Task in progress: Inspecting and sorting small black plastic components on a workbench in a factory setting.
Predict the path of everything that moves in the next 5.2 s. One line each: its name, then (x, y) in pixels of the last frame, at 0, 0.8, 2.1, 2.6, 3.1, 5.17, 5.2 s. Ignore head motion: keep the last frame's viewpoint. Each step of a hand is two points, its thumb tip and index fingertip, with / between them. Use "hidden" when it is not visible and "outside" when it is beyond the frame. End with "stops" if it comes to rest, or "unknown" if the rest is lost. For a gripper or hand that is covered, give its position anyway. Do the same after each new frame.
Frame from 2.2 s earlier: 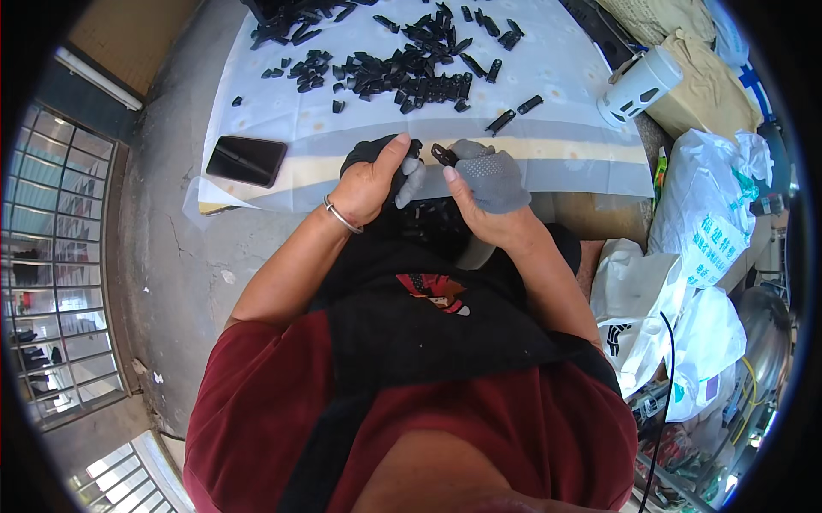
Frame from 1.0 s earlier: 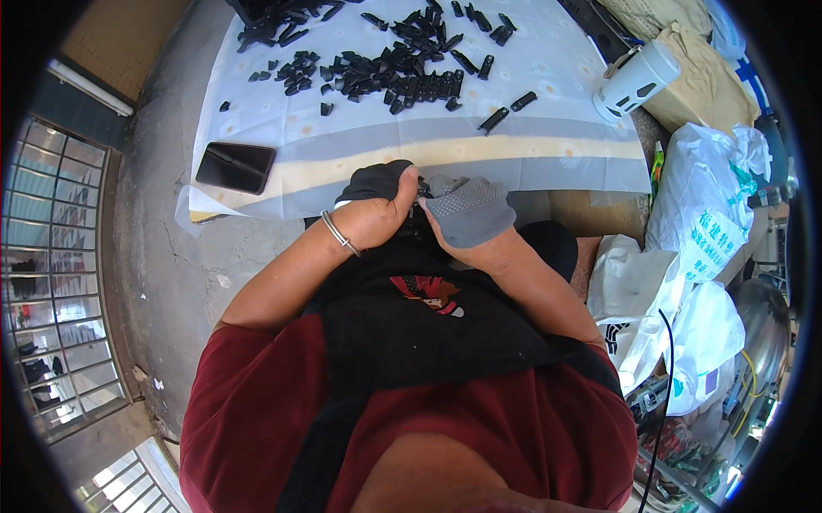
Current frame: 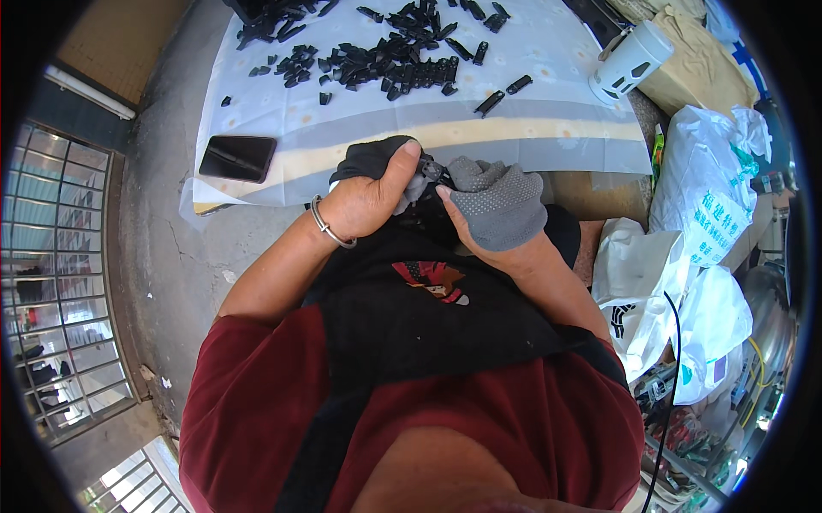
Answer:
long black plastic clip: (489, 104) hidden (425, 163) (433, 154) (435, 163) hidden hidden
long black plastic clip: (519, 85) (519, 85) (519, 85) (519, 85) (519, 85) (420, 161) (420, 160)
left hand: (416, 147)/(418, 168) (396, 98)/(392, 87) (416, 174)/(420, 160) (404, 132)/(411, 159) (423, 140)/(420, 167) (403, 137)/(407, 163) (404, 137)/(407, 162)
right hand: (443, 192)/(456, 177) (471, 107)/(480, 100) (425, 178)/(434, 171) (436, 168)/(443, 156) (439, 177)/(446, 163) (435, 175)/(443, 159) (432, 174)/(442, 160)

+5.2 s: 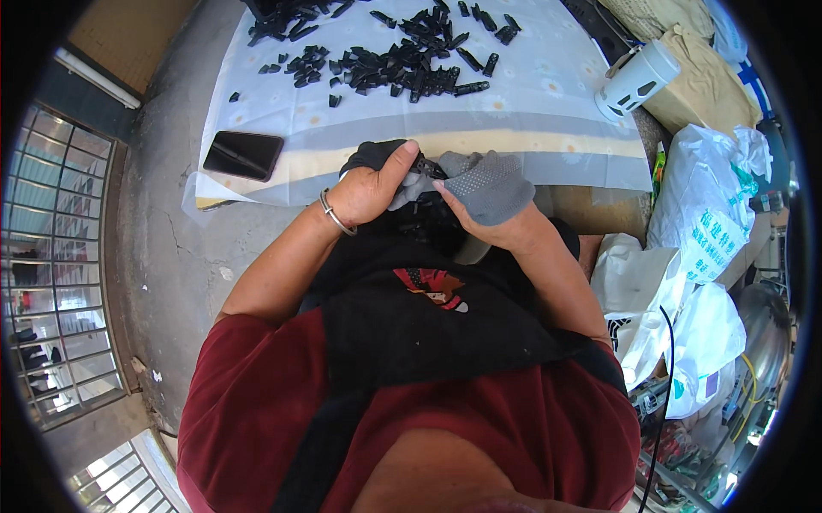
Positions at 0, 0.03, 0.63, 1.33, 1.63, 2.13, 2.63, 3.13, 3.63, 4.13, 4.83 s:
long black plastic clip: (471, 88) (471, 88) (471, 88) (459, 106) (433, 140) (420, 156) (424, 168) (428, 164) (407, 189) hidden hidden
small black plastic cap: hidden hidden hidden (402, 125) (417, 163) (412, 153) (413, 165) (419, 157) hidden hidden hidden
left hand: (413, 143)/(413, 169) (414, 144)/(414, 168) (407, 137)/(384, 140) (397, 122)/(397, 110) (416, 158)/(411, 129) (396, 144)/(413, 155) (408, 142)/(410, 163) (408, 136)/(411, 160) (411, 179)/(404, 189) (343, 105)/(340, 92) (410, 182)/(408, 181)
right hand: (441, 182)/(450, 167) (439, 182)/(449, 169) (446, 163)/(455, 149) (477, 119)/(484, 113) (445, 153)/(442, 137) (422, 168)/(429, 148) (435, 182)/(443, 168) (439, 185)/(445, 162) (412, 204)/(412, 190) (436, 89)/(425, 84) (414, 184)/(419, 164)

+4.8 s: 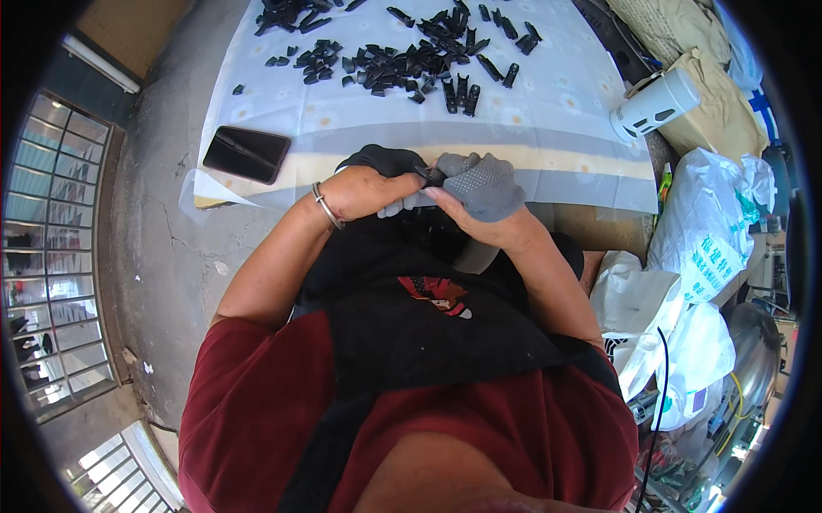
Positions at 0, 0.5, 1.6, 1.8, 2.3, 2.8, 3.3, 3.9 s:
long black plastic clip: (473, 99) (473, 99) (473, 110) (473, 112) (461, 131) (437, 164) (441, 163) (437, 176)
small black plastic cap: hidden hidden hidden hidden (417, 118) (425, 161) (422, 156) (427, 170)
left hand: (423, 193)/(419, 190) (409, 145)/(408, 175) (416, 99)/(419, 87) (410, 97)/(419, 88) (411, 116)/(412, 104) (423, 169)/(414, 152) (405, 137)/(419, 166) (420, 153)/(420, 171)
right hand: (428, 197)/(433, 176) (443, 191)/(451, 182) (462, 122)/(468, 114) (477, 120)/(479, 105) (473, 145)/(472, 127) (434, 177)/(437, 159) (443, 182)/(450, 169) (443, 194)/(454, 177)

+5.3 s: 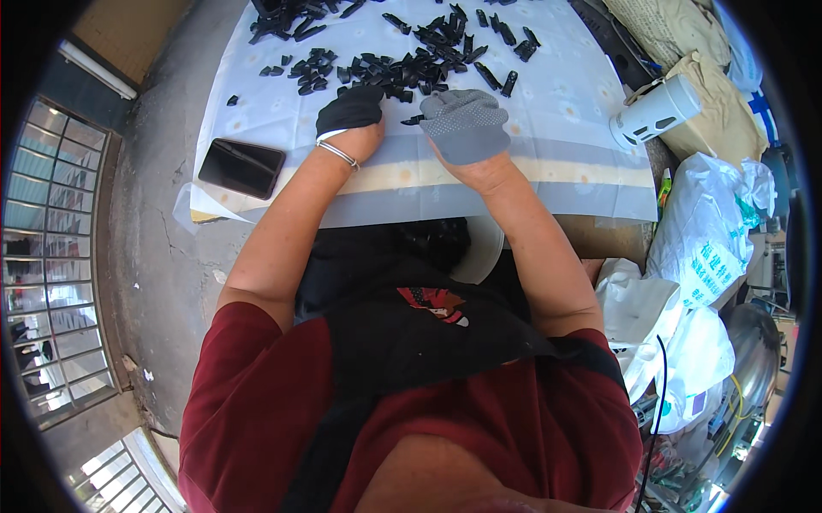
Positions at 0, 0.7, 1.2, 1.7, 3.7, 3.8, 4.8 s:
long black plastic clip: (415, 121) (428, 215) (428, 188) (431, 190) (426, 190) (426, 191) (434, 205)
left hand: (375, 108)/(377, 95) (424, 223)/(448, 178) (408, 169)/(421, 186) (409, 166)/(410, 184) (412, 167)/(413, 185) (411, 168)/(413, 185) (417, 175)/(422, 188)
right hand: (430, 122)/(430, 109) (425, 224)/(424, 199) (423, 199)/(432, 181) (436, 203)/(447, 193) (433, 211)/(441, 192) (433, 211)/(441, 192) (440, 213)/(450, 196)

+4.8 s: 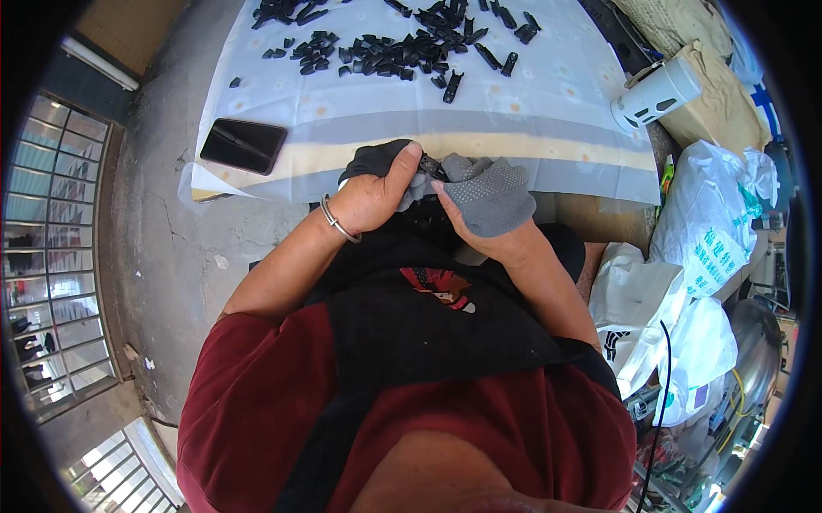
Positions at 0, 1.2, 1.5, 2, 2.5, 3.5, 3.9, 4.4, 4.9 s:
long black plastic clip: (452, 87) (452, 87) (450, 96) (448, 119) (454, 125) (450, 134) (438, 169) hidden hidden
long black plastic clip: (509, 64) (509, 64) (509, 64) (509, 64) (509, 64) (509, 64) (509, 64) (489, 101) (458, 158)
left hand: (417, 147)/(422, 162) (414, 98)/(404, 89) (407, 78)/(408, 64) (431, 126)/(436, 131) (423, 109)/(432, 137) (434, 107)/(425, 132) (435, 139)/(416, 141) (425, 91)/(432, 83) (441, 151)/(456, 130)
right hand: (441, 186)/(451, 169) (462, 158)/(465, 145) (468, 94)/(457, 78) (442, 135)/(450, 119) (450, 147)/(460, 131) (457, 151)/(463, 135) (450, 164)/(457, 149) (492, 90)/(495, 80) (458, 172)/(451, 142)

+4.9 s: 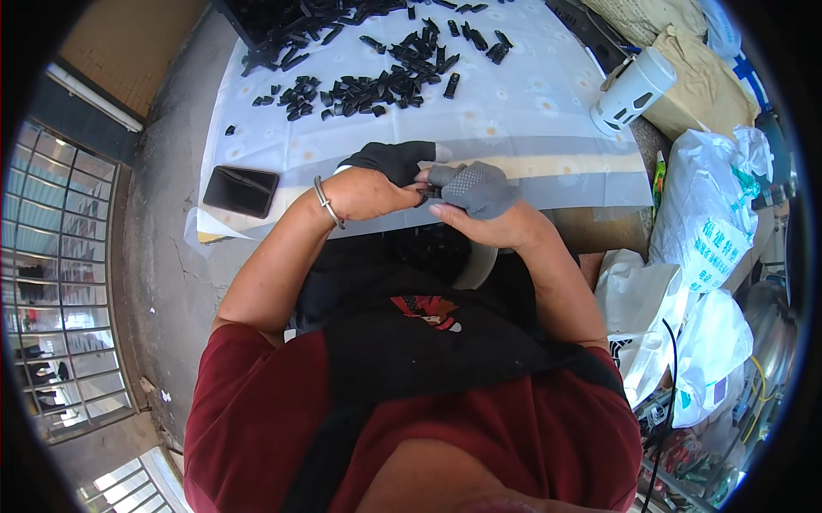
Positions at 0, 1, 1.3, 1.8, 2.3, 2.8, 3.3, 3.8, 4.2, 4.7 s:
long black plastic clip: (452, 86) (452, 86) (452, 86) (452, 86) (451, 77) (438, 114) (449, 150) (425, 194) (414, 200) (378, 127)
left hand: (419, 184)/(432, 162) (400, 161)/(402, 191) (408, 162)/(405, 193) (425, 165)/(416, 184) (398, 112)/(391, 94) (406, 106)/(399, 97) (391, 117)/(395, 106) (406, 145)/(414, 153) (334, 99)/(342, 101) (361, 122)/(383, 117)
right hand: (436, 203)/(427, 175) (452, 198)/(451, 179) (449, 201)/(448, 184) (430, 205)/(435, 187) (446, 99)/(450, 95) (456, 132)/(459, 125) (465, 155)/(467, 155) (446, 190)/(455, 173) (436, 192)/(447, 176) (401, 136)/(401, 126)

